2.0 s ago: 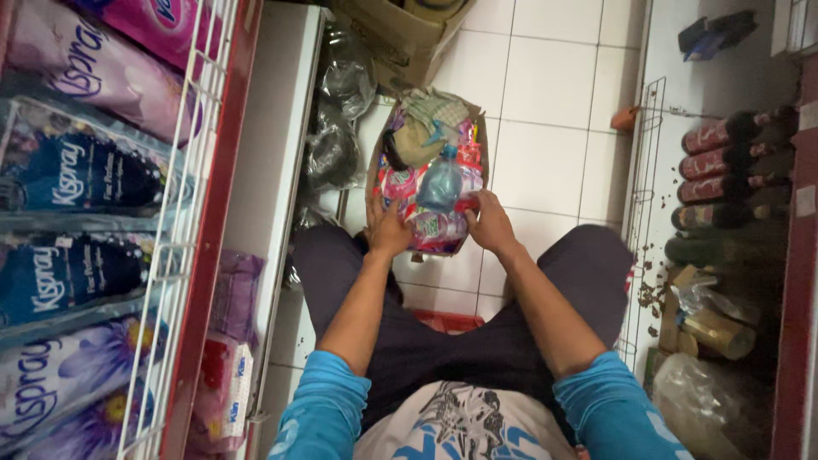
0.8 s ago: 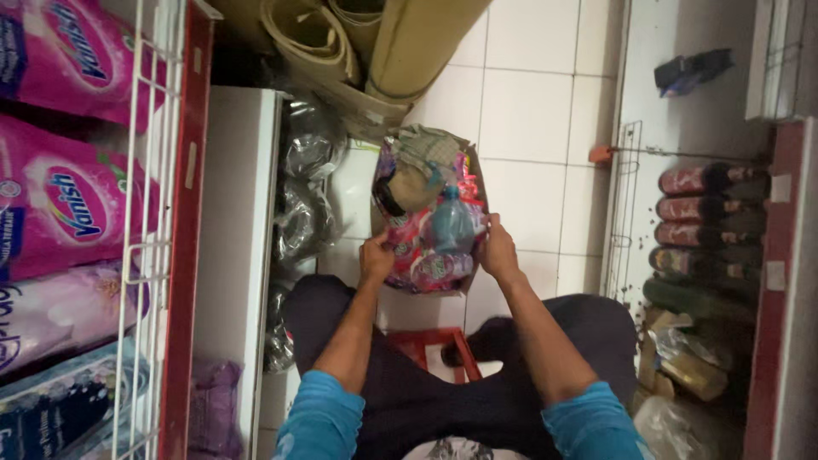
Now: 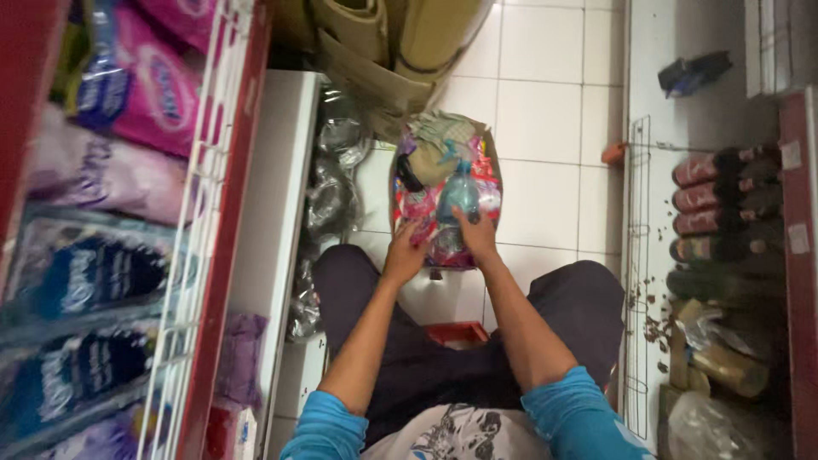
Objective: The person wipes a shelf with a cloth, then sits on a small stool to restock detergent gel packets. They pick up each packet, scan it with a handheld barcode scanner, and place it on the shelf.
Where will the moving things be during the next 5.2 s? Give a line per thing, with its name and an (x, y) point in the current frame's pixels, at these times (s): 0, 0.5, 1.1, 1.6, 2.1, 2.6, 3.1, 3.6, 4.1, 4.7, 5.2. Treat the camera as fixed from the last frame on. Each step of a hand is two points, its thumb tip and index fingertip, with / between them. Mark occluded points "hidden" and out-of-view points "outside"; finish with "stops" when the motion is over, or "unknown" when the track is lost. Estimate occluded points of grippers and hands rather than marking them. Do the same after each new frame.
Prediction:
blue spray bottle: (459, 195) (405, 228) (511, 250) (499, 231) (500, 234) stops
green checkered cloth: (444, 132) (444, 132) (444, 132) (444, 132) (444, 132) (436, 130) (495, 159) (532, 177) (426, 207) (475, 238) (464, 278)
tan cloth: (428, 165) (428, 165) (428, 165) (428, 165) (432, 156) (425, 168) (398, 211) stops
pink Jaz1 detergent gel packet: (483, 195) (483, 195) (483, 195) (483, 195) (483, 195) (483, 195) (483, 195) (472, 178) (421, 248) (428, 262) (406, 280)
left hand: (427, 237)/(420, 217) (424, 248)/(400, 216) (464, 256)/(458, 232) (450, 213)/(432, 185) (431, 173)/(412, 148) (404, 186)/(407, 182) (445, 194)/(440, 180) (460, 188)/(454, 186) (403, 237)/(398, 223) (399, 267)/(378, 258) (399, 295)/(405, 278)
right hand: (455, 206)/(467, 206) (421, 264)/(437, 231) (506, 244)/(521, 238) (489, 228)/(502, 207) (458, 179)/(459, 166) (447, 159)/(453, 151) (498, 176)/(508, 171) (529, 191)/(538, 176) (430, 243)/(432, 207) (461, 259)/(471, 239) (473, 279)/(470, 269)

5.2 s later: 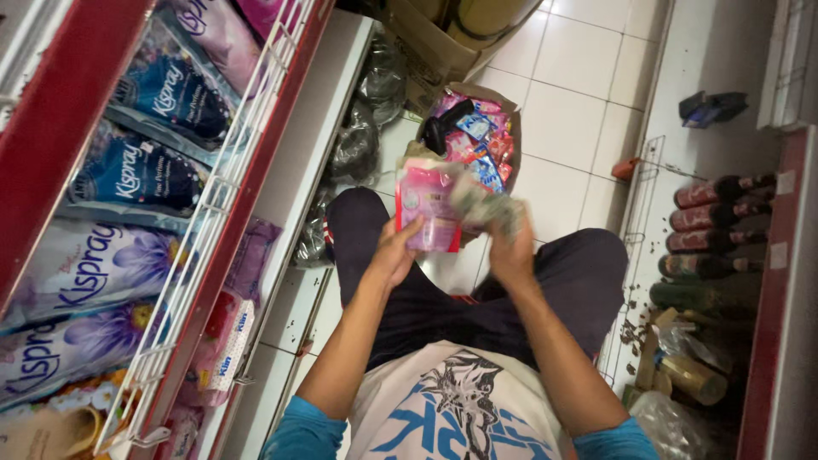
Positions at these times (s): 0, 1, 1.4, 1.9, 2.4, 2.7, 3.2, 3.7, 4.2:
green checkered cloth: (486, 208) (471, 150) (469, 158) stops
black barcode scanner: (444, 125) (444, 125) (448, 122) (474, 111) (481, 196) (469, 201) (467, 199) (471, 195) (467, 188)
pink Jaz1 detergent gel packet: (429, 207) (408, 145) (407, 133) (409, 118) (394, 166) (384, 163) (397, 145) (414, 146) (403, 144)
left hand: (420, 219)/(426, 208) (421, 165)/(411, 149) (421, 153)/(411, 137) (422, 141)/(410, 126) (410, 193)/(402, 169) (417, 204)/(397, 169) (411, 213)/(408, 165) (414, 209)/(427, 149) (412, 205)/(419, 143)
right hand: (493, 213)/(491, 204) (456, 168)/(469, 157) (431, 144)/(453, 133) (475, 121)/(487, 112) (499, 167)/(477, 175) (508, 161)/(467, 177) (466, 237)/(464, 216) (477, 230)/(471, 209) (470, 221)/(467, 199)

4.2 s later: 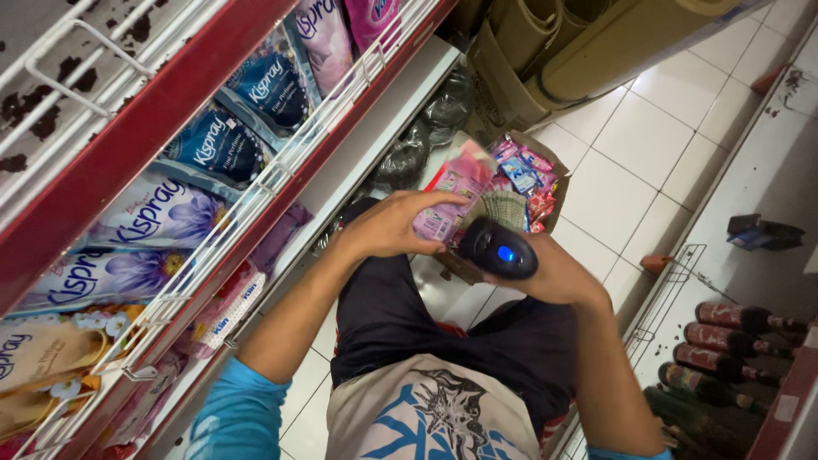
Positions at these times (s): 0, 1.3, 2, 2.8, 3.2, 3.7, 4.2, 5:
black barcode scanner: (497, 249) (218, 164) outside outside outside (475, 142) (523, 243) (570, 220)
pink Jaz1 detergent gel packet: (452, 194) (35, 54) outside outside outside hidden hidden hidden
left hand: (441, 251)/(467, 197) (59, 147)/outside outside outside outside (424, 187)/(427, 170) (464, 251)/(470, 232) (483, 248)/(484, 247)
right hand: (490, 282)/(494, 259) (253, 203)/(252, 136) (90, 110)/(95, 40) (135, 158)/(11, 50) (144, 152)/(3, 41) (447, 171)/(448, 158) (496, 251)/(496, 253) (546, 237)/(544, 231)

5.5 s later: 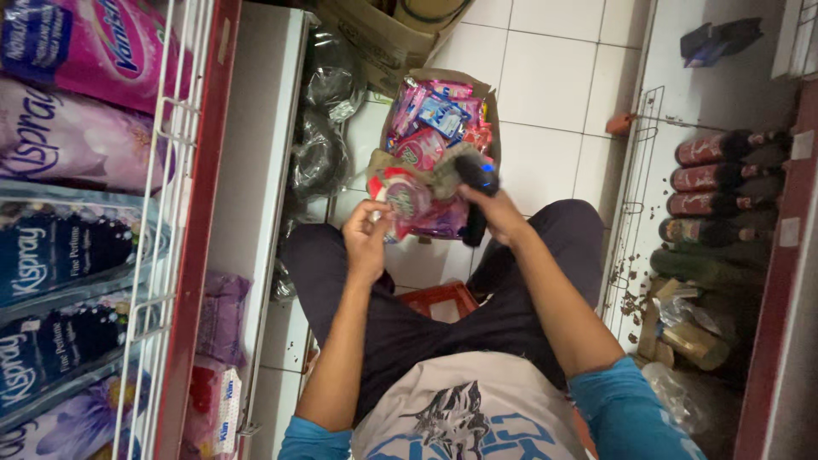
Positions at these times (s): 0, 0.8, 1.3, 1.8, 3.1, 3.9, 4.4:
green checkered cloth: (450, 170) (451, 202) (427, 213) (374, 292) (364, 302) (432, 219) (425, 231)
black barcode scanner: (477, 178) (440, 178) (440, 178) (440, 178) (440, 178) (440, 178) (450, 160)
pink Jaz1 detergent gel packet: (401, 199) (401, 218) (389, 221) (388, 225) (356, 229) (373, 208) (385, 193)
left hand: (391, 213)/(388, 209) (392, 228)/(389, 209) (384, 230)/(381, 215) (364, 233)/(338, 197) (357, 239)/(351, 218) (396, 227)/(372, 205) (411, 217)/(388, 193)
right hand: (460, 188)/(460, 187) (442, 227)/(452, 201) (457, 219)/(455, 212) (407, 245)/(412, 203) (434, 234)/(435, 224) (437, 208)/(441, 199) (435, 166)/(444, 163)

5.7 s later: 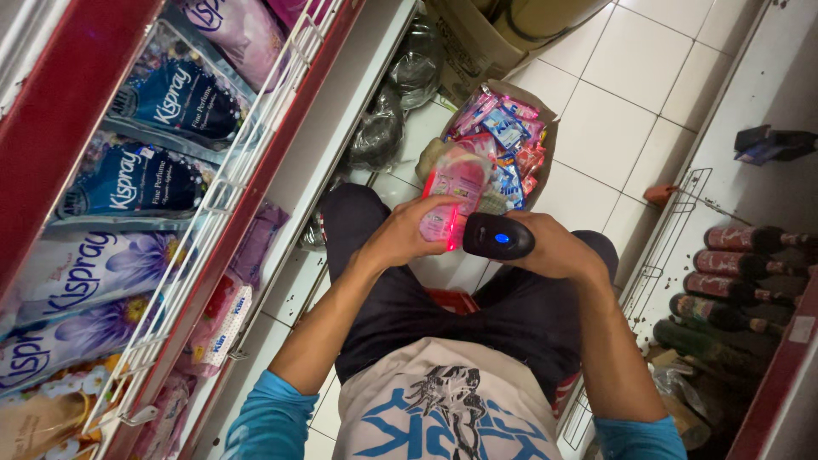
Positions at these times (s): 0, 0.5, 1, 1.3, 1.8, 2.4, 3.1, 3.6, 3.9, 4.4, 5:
black barcode scanner: (497, 236) (503, 196) (484, 183) (474, 176) hidden hidden hidden hidden hidden hidden hidden
pink Jaz1 detergent gel packet: (451, 195) (440, 190) (439, 196) (434, 203) (391, 167) outside outside outside outside outside outside
left hand: (446, 249)/(460, 200) (448, 238)/(447, 190) (451, 238)/(444, 193) (452, 232)/(433, 187) (375, 216)/(373, 186) (26, 265)/outside outside outside outside outside outside
right hand: (499, 259)/(496, 234) (489, 215)/(496, 220) (472, 205)/(492, 185) (449, 215)/(450, 192) (436, 181)/(426, 148) (94, 152)/(73, 94) outside outside outside outside outside

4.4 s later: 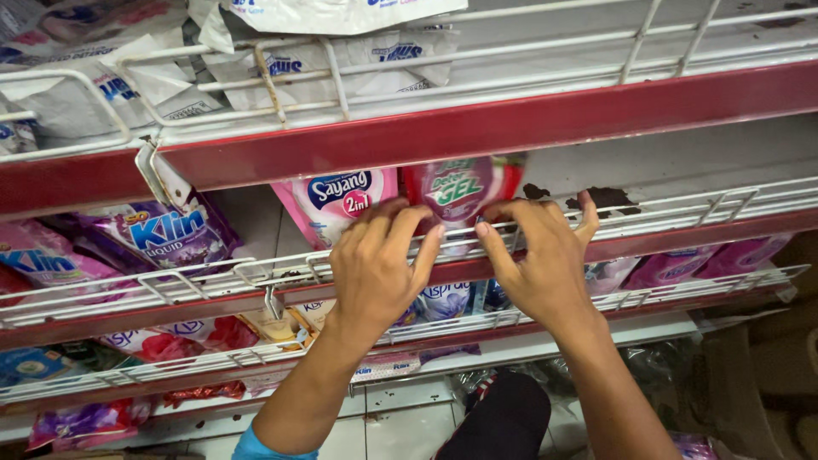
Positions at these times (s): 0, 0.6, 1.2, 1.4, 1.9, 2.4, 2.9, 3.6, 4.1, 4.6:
left hand: (439, 231)/(424, 211) (443, 251)/(431, 225) (443, 252)/(433, 219) (448, 258)/(426, 229) (448, 250)/(428, 223) (466, 254)/(436, 225) (637, 442)/(645, 414) outside outside outside
right hand: (479, 230)/(487, 218) (477, 234)/(488, 225) (468, 244)/(485, 222) (463, 246)/(487, 222) (470, 242)/(479, 228) (471, 236)/(476, 215) (674, 417)/(662, 405) outside outside outside

